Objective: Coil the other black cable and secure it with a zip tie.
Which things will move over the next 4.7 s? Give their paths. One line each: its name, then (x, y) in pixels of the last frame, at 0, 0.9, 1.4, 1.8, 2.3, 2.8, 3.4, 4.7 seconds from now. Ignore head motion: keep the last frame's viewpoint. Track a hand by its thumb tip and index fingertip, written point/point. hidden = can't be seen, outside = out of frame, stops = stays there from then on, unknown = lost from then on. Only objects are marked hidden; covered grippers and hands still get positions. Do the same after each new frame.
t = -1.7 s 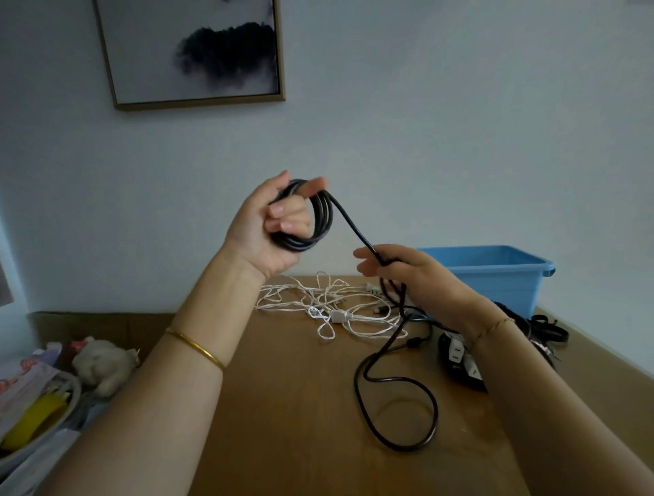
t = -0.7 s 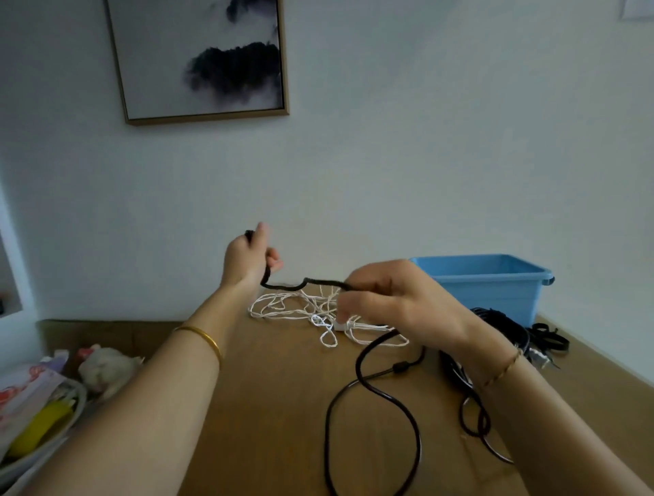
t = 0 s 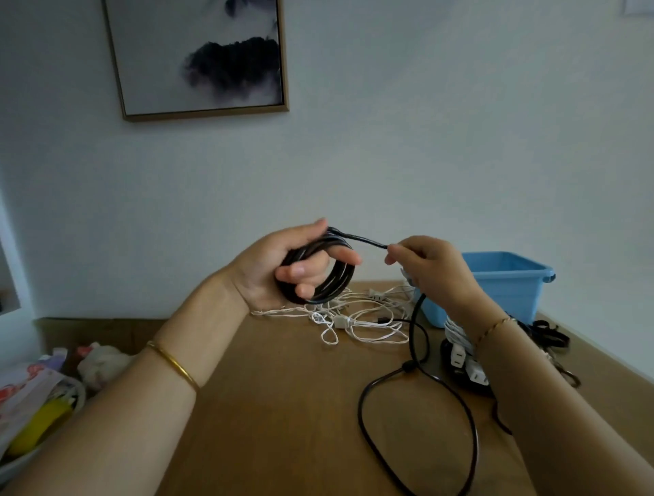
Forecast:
black USB cable: (337, 274) (319, 263) (350, 278) (338, 218) (332, 202) (339, 252) (337, 248) (310, 280)
left hand: (332, 223)/(365, 265) (319, 213)/(330, 238) (371, 291)/(336, 297) (324, 183)/(321, 203) (297, 151)/(281, 184) (301, 186)/(290, 209) (324, 197)/(345, 214) (310, 238)/(328, 243)
right hand: (390, 242)/(384, 262) (350, 328)/(342, 331) (401, 287)/(378, 287) (352, 299)/(338, 292) (357, 333)/(351, 346) (407, 256)/(401, 234) (355, 306)/(344, 300) (376, 286)/(362, 287)

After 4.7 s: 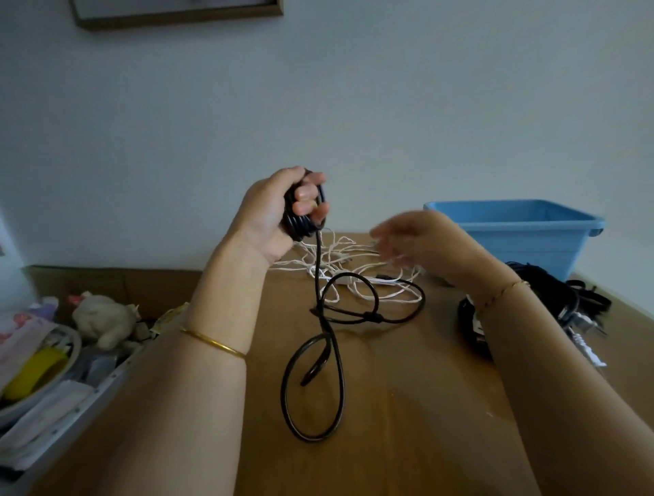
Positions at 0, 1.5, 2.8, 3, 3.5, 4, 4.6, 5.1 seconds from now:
black USB cable: (305, 227) (335, 190) (348, 205) (348, 198) (369, 181) (346, 218) (257, 163) (322, 207)
left hand: (305, 172)/(329, 178) (351, 199)/(336, 208) (326, 210)/(319, 231) (345, 195)/(338, 226) (357, 170)/(360, 198) (340, 183)/(315, 206) (269, 143)/(266, 176) (325, 180)/(329, 216)
right hand: (389, 236)/(371, 237) (366, 227)/(349, 260) (380, 204)/(395, 195) (386, 216)/(434, 143) (404, 156)/(404, 132) (402, 213)/(396, 227) (394, 312)/(394, 318) (355, 219)/(357, 227)

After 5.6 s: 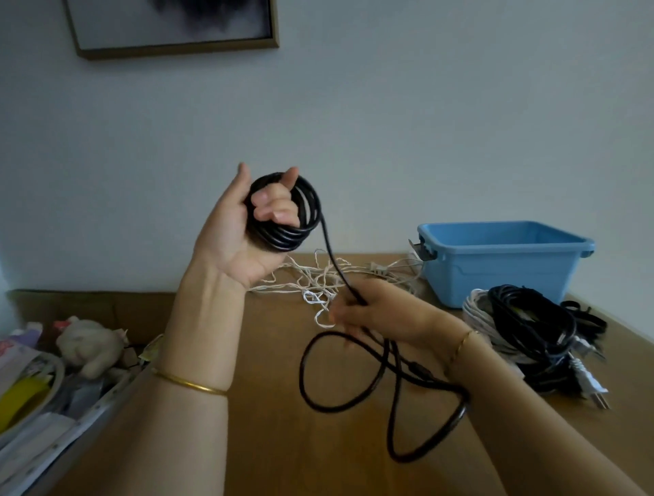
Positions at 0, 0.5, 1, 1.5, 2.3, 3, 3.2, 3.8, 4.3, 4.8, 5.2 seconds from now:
black USB cable: (298, 230) (300, 259) (328, 275) (297, 240) (320, 266) (322, 247) (281, 236) (261, 244) (288, 271) (295, 254) (308, 248)
left hand: (262, 157)/(302, 171) (300, 210)/(306, 231) (362, 255)/(363, 285) (296, 201)/(306, 224) (326, 219)/(334, 252) (290, 193)/(321, 203) (244, 194)/(285, 187) (225, 208)/(246, 219) (286, 228)/(295, 254) (291, 209)/(306, 220) (291, 194)/(324, 204)
right hand: (334, 312)/(336, 321) (312, 280)/(322, 324) (374, 241)/(376, 253) (409, 251)/(400, 268) (337, 268)/(334, 271) (365, 256)/(351, 273) (372, 251)/(348, 283) (339, 295)/(351, 304) (362, 228)/(373, 243) (360, 264)/(385, 267) (319, 301)/(322, 307)

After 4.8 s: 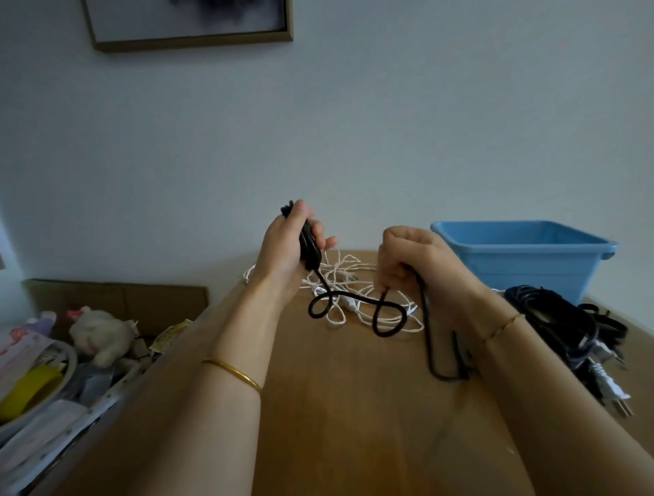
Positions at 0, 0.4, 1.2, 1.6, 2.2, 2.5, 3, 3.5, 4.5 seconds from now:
black USB cable: (310, 248) (322, 242) (298, 251) (330, 269) (327, 286) (335, 279) (341, 245) (335, 263) (334, 249)
left hand: (305, 203)/(319, 215) (306, 187)/(339, 199) (290, 205)/(298, 222) (344, 226)/(344, 261) (364, 261)/(366, 283) (349, 231)/(360, 261) (330, 198)/(347, 215) (349, 221)/(356, 248) (330, 206)/(340, 221)
right hand: (376, 260)/(402, 263) (332, 297)/(334, 303) (341, 276)/(348, 286) (349, 248)/(345, 256) (380, 256)/(371, 251) (388, 253)/(372, 249) (392, 271)/(385, 273) (360, 239)/(361, 256) (391, 237)/(393, 246)

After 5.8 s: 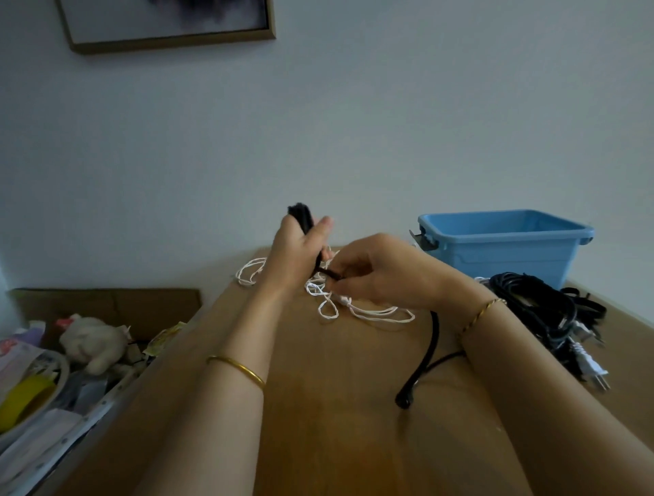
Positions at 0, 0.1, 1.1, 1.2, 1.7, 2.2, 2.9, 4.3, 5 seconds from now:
black USB cable: (307, 227) (323, 234) (320, 245) (314, 241) (317, 250) (320, 250) (336, 251) (284, 246) (334, 284)
left hand: (327, 217)/(320, 244) (348, 233)/(331, 255) (300, 190)/(337, 213) (288, 190)/(328, 205) (319, 218)/(328, 234) (332, 245)/(329, 254) (326, 218)/(348, 220) (263, 213)/(276, 219) (359, 250)/(354, 273)
right hand: (334, 284)/(339, 286) (342, 269)/(345, 269) (356, 255)/(342, 261) (345, 273)/(339, 284) (328, 310)/(337, 320) (367, 295)/(369, 298) (367, 282)/(363, 292) (340, 326)/(348, 334) (350, 278)/(358, 257)

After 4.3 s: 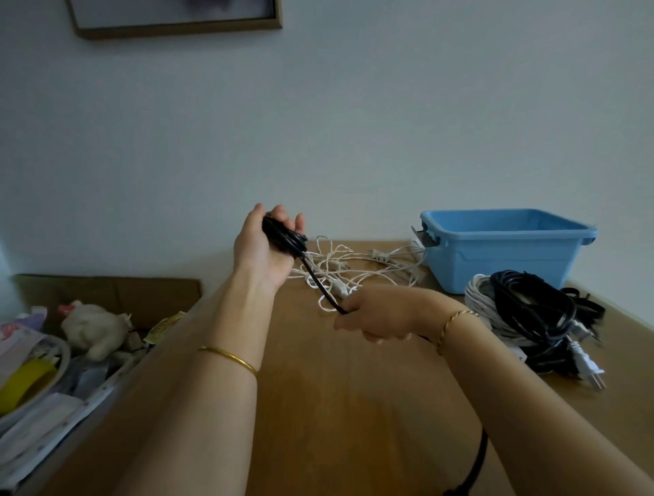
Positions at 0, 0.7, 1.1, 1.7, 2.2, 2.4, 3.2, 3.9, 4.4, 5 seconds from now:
black USB cable: (286, 237) (335, 276) (351, 279) (343, 244) (336, 237) (343, 236) (351, 258) (361, 258) (384, 258) (432, 287)
left hand: (266, 204)/(279, 210) (361, 243)/(355, 266) (369, 234)/(380, 278) (335, 202)/(351, 225) (323, 198)/(343, 217) (330, 199)/(353, 218) (354, 227)/(355, 215) (362, 213)/(358, 232) (365, 198)/(377, 228) (430, 223)/(425, 244)
right hand: (340, 319)/(347, 327) (352, 270)/(360, 249) (372, 237)/(363, 233) (361, 218)/(348, 216) (350, 230)/(345, 234) (354, 226)/(348, 232) (363, 238)/(353, 224) (368, 238)/(366, 244) (391, 237)/(380, 228) (439, 256)/(429, 234)

